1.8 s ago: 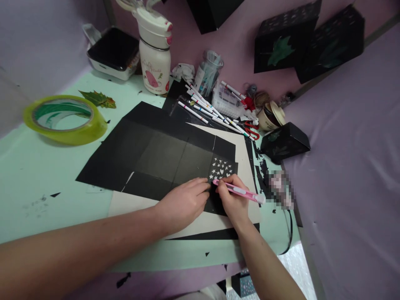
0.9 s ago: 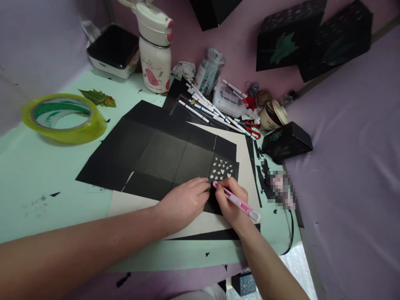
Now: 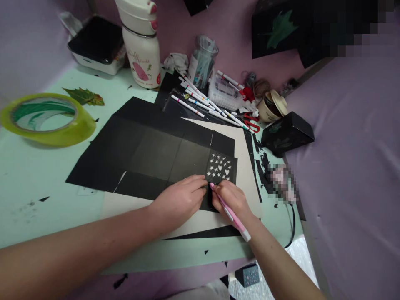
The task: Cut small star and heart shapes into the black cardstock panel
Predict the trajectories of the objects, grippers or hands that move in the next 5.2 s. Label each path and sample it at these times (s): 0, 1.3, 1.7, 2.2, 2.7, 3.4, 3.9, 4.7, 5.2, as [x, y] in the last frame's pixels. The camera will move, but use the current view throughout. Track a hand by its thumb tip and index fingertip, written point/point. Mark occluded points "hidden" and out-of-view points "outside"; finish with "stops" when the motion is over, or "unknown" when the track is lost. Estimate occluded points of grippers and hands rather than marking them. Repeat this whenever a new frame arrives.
pink craft knife: [230, 212] [224, 216] [225, 220] [223, 220] [225, 220] [239, 202] [237, 203] stops
right hand: [215, 192]/[213, 197] [214, 194]/[209, 197] [214, 196]/[214, 206] [215, 196]/[210, 199] [217, 198]/[212, 201] [223, 188]/[221, 187] [220, 188]/[220, 189] [218, 192]/[217, 194] [219, 190]/[219, 190]

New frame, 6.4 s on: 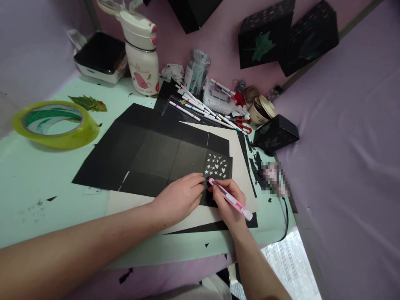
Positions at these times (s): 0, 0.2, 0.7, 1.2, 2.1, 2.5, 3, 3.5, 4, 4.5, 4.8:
pink craft knife: [231, 199] [236, 199] [233, 167] [234, 167] [233, 168] [234, 174] [236, 176] [236, 174] [235, 173] stops
right hand: [213, 187]/[214, 185] [218, 187]/[218, 185] [216, 169]/[213, 167] [218, 172]/[217, 172] [215, 172]/[221, 175] [216, 174]/[216, 176] [217, 175]/[218, 179] [217, 174]/[220, 179] [216, 173]/[219, 178] [221, 172]/[222, 177] [220, 169]/[220, 174]

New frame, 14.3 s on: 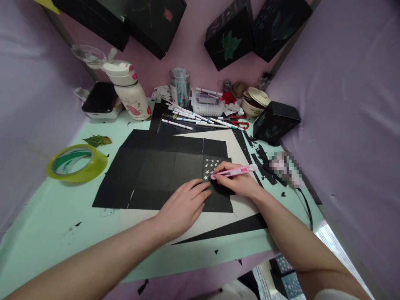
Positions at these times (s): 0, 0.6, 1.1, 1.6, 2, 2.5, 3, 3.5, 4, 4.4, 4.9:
pink craft knife: [234, 172] [241, 182] [240, 188] [237, 189] [235, 191] [227, 198] [225, 202] [226, 205] [235, 199] [241, 192] [239, 192]
black cardstock panel with star cutouts: [163, 172] [161, 172] [168, 178] stops
left hand: [203, 203]/[212, 194] [205, 206]/[213, 195] [213, 203]/[219, 187] [208, 199]/[220, 188] [210, 201]/[218, 190] stops
right hand: [216, 177]/[214, 178] [221, 181]/[218, 178] [222, 179]/[221, 176] [221, 180]/[220, 180] [220, 180]/[219, 180] [216, 182]/[215, 184] [217, 183]/[215, 189] [219, 186]/[214, 189] [221, 184]/[219, 184] [226, 181]/[224, 182] [222, 182]/[221, 184]

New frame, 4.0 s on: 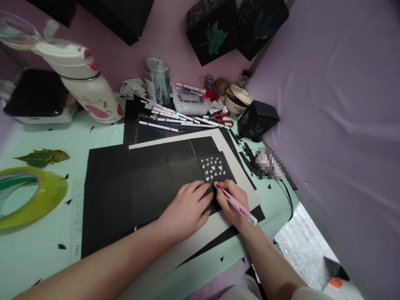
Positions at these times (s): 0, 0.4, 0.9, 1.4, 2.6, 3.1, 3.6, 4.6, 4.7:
pink craft knife: [236, 204] [240, 195] [238, 196] [237, 193] [230, 193] [229, 189] [268, 182] [260, 184] [260, 184]
right hand: [219, 190]/[217, 190] [223, 186]/[221, 187] [220, 188]/[219, 190] [223, 183]/[219, 180] [215, 185]/[216, 174] [217, 183]/[217, 173] [255, 169]/[260, 163] [246, 172]/[241, 166] [245, 173]/[238, 168]

